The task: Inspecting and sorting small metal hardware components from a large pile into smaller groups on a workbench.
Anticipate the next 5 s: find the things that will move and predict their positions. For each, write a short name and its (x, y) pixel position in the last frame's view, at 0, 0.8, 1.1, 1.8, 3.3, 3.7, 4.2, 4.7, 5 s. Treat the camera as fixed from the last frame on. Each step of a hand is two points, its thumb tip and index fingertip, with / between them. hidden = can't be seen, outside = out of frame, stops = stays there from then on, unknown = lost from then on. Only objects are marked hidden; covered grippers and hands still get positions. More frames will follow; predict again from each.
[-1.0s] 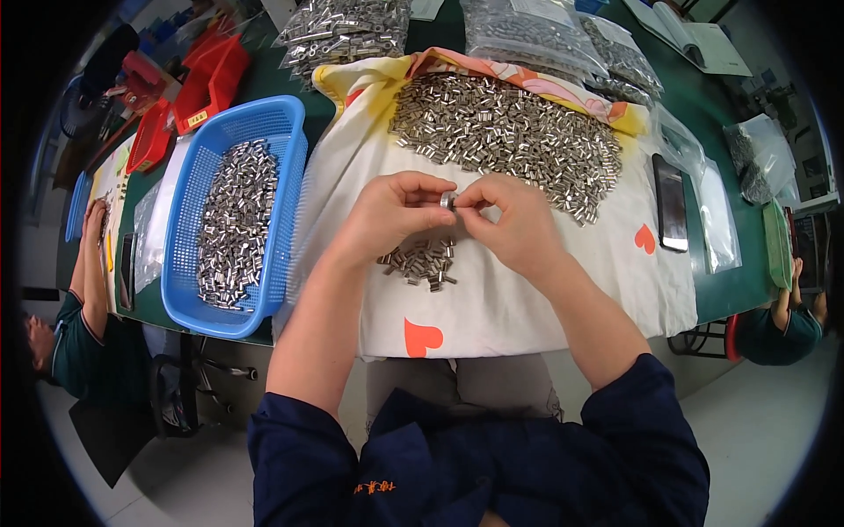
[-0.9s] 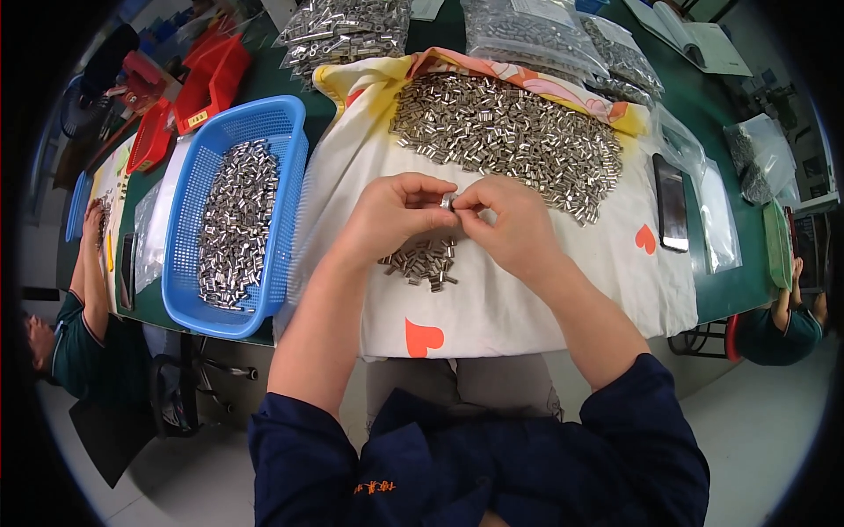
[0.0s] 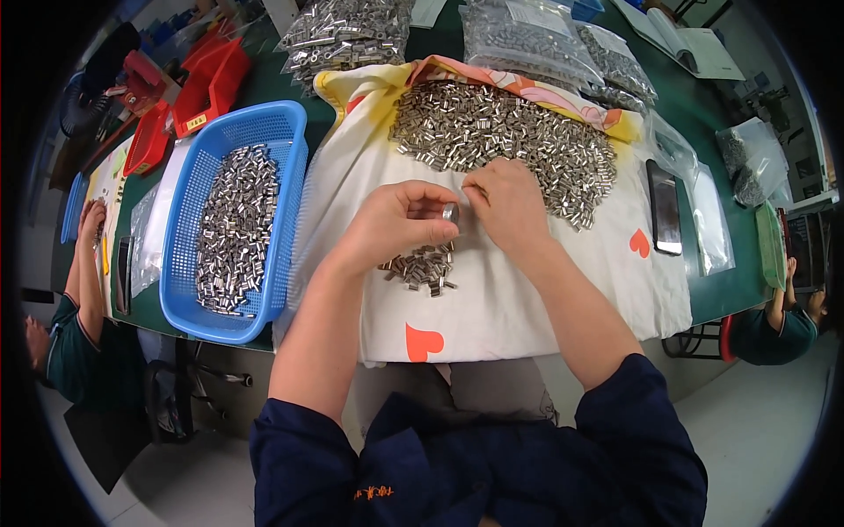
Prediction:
small metal tube: hidden hidden hidden hidden hidden (472, 189) (451, 206) hidden hidden
left hand: (452, 230)/(454, 206) (450, 223)/(448, 197) (449, 232)/(451, 207) (442, 222)/(446, 191) (452, 246)/(459, 218) (450, 228)/(453, 202) (448, 222)/(449, 195) (453, 237)/(453, 212) (455, 245)/(457, 220)
right hand: (471, 191)/(472, 185) (467, 216)/(466, 209) (478, 202)/(477, 194) (486, 186)/(488, 185) (477, 188)/(475, 183) (481, 195)/(479, 190) (462, 213)/(461, 206) (473, 201)/(472, 191) (476, 184)/(476, 179)

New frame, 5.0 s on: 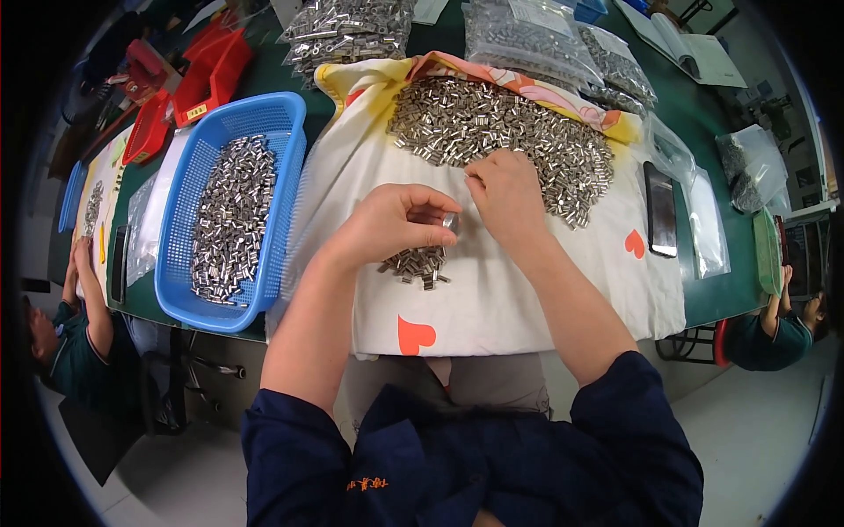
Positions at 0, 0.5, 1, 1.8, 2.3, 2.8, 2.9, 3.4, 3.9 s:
silver metal ring gauge: (450, 221) (439, 198) (439, 199) (442, 220) (444, 217) (441, 202) (441, 204) (438, 213) (451, 223)
small metal tube: hidden hidden hidden hidden (486, 191) (449, 203) (448, 207) (446, 215) hidden
left hand: (449, 239)/(453, 215) (439, 214)/(441, 186) (439, 215)/(441, 189) (442, 238)/(447, 213) (446, 236)/(449, 213) (441, 216)/(444, 190) (441, 217)/(443, 191) (441, 229)/(446, 204) (453, 239)/(455, 215)
right hand: (473, 180)/(473, 175) (458, 205)/(457, 198) (458, 208)/(460, 204) (477, 196)/(482, 190) (494, 192)/(496, 190) (461, 212)/(459, 204) (462, 212)/(461, 207) (463, 213)/(460, 204) (462, 166)/(462, 158)

